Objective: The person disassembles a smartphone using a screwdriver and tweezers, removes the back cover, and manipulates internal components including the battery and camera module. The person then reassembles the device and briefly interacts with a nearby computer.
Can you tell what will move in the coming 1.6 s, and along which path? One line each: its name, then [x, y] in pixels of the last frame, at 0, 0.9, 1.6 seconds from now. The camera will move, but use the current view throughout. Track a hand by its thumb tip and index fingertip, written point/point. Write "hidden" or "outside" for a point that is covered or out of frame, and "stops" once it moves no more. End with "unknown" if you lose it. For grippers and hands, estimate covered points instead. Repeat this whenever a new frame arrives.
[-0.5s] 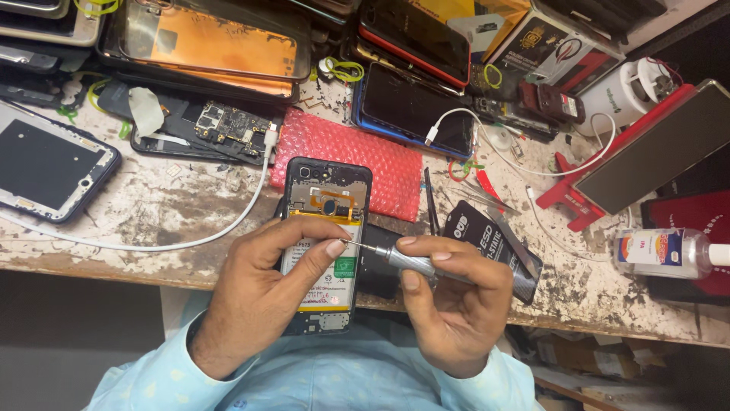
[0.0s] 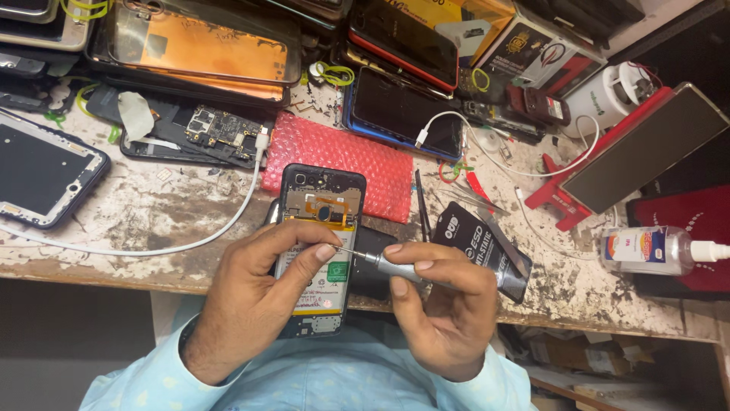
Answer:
opened smartphone with exposed battery: [317, 251] [316, 261] [309, 264]
silver precision screwdriver: [398, 268] [388, 218] [369, 206]
left hand: [327, 251]/[333, 243] [312, 255]/[288, 167] [307, 259]/[281, 168]
right hand: [397, 279]/[430, 266] [385, 227]/[406, 212] [369, 234]/[391, 205]

